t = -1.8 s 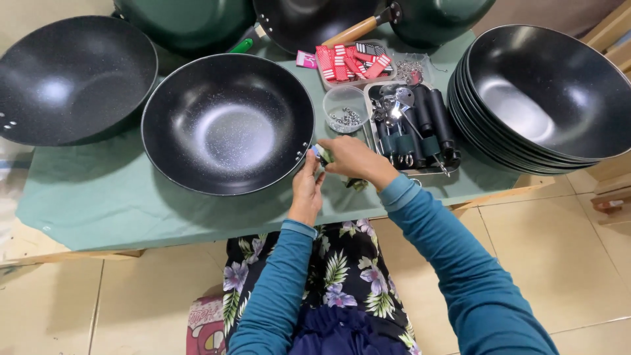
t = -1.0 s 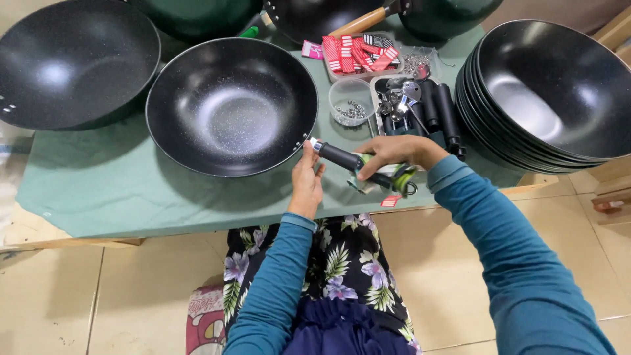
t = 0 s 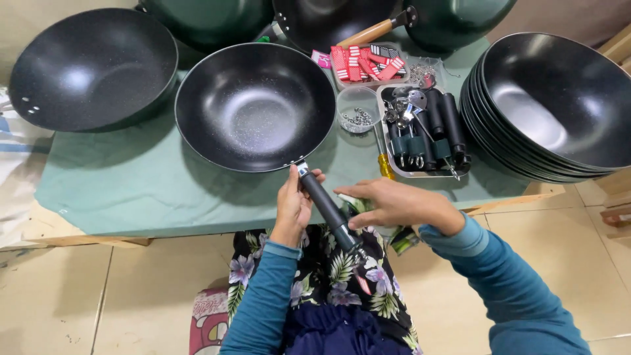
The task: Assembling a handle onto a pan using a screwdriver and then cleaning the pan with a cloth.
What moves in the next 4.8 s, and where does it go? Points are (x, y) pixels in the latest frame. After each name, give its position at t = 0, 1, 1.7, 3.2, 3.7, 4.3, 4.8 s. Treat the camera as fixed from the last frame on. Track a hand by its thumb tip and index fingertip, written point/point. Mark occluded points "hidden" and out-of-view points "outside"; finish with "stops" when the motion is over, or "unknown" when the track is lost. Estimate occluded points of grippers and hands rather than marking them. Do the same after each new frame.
black wok with green underside and black handle: (255, 108) (262, 126) (279, 145) (281, 142) (286, 144) (285, 142) (280, 140)
green and white patterned cloth: (375, 221) (281, 185) (312, 164) (209, 157) (246, 184) (236, 177) (240, 158)
left hand: (292, 166)/(306, 171) (163, 176)/(175, 172) (176, 151)/(181, 139) (198, 156)/(195, 143) (199, 157)/(194, 148) (197, 157)/(194, 147) (194, 151)/(200, 146)
right hand: (343, 224)/(336, 188) (266, 182)/(271, 184) (313, 154)/(306, 153) (212, 172)/(201, 143) (267, 196)/(245, 186) (261, 191)/(233, 179) (242, 162)/(236, 150)

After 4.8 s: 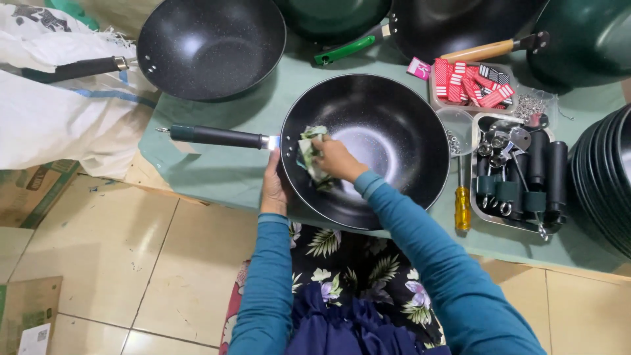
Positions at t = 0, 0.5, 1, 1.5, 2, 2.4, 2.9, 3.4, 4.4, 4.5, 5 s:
green and white patterned cloth: (314, 154) (375, 189) (339, 192) (330, 128) (292, 95) (370, 82) (399, 100) (405, 116) (381, 162) (388, 145) (322, 178)
left hand: (283, 145)/(288, 140) (278, 150)/(277, 148) (277, 147)/(277, 146) (281, 146)/(279, 144) (282, 143)/(280, 141) (283, 145)/(281, 142) (284, 148)/(279, 142) (281, 147)/(279, 143) (280, 145)/(280, 139) (275, 148)/(276, 141) (276, 149)/(276, 143)
right hand: (315, 158)/(312, 144) (390, 206)/(379, 197) (369, 208)/(344, 198) (340, 147)/(330, 133) (306, 110)/(292, 100) (374, 94)/(369, 81) (409, 113)/(404, 112) (413, 130)/(410, 126) (382, 165)/(384, 161) (394, 147)/(394, 144) (341, 197)/(323, 187)

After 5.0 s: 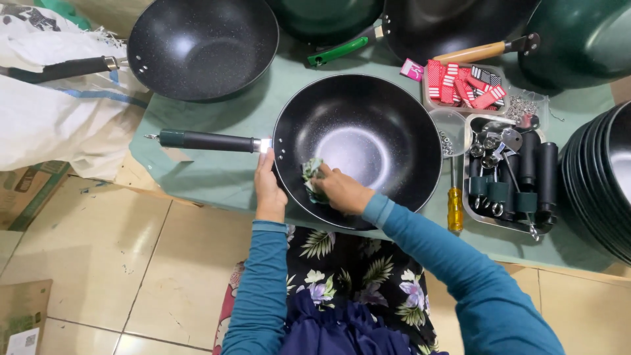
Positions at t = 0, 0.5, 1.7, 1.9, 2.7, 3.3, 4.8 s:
black wok with green underside and black handle: (357, 152) (357, 152) (355, 150) (357, 150) (355, 148) (353, 150) (356, 103)
green and white patterned cloth: (315, 178) (285, 137) (386, 120) (331, 134) (357, 161) (387, 83) (417, 129)
left hand: (269, 149)/(269, 143) (262, 144)/(273, 145) (272, 146)/(267, 144) (272, 145)/(267, 145) (271, 144)/(267, 143) (269, 148)/(268, 145) (261, 109)/(269, 100)
right hand: (335, 197)/(317, 187) (289, 154)/(282, 125) (385, 130)/(386, 125) (340, 146)/(328, 139) (366, 171)/(356, 164) (394, 92)/(384, 68) (430, 134)/(418, 130)

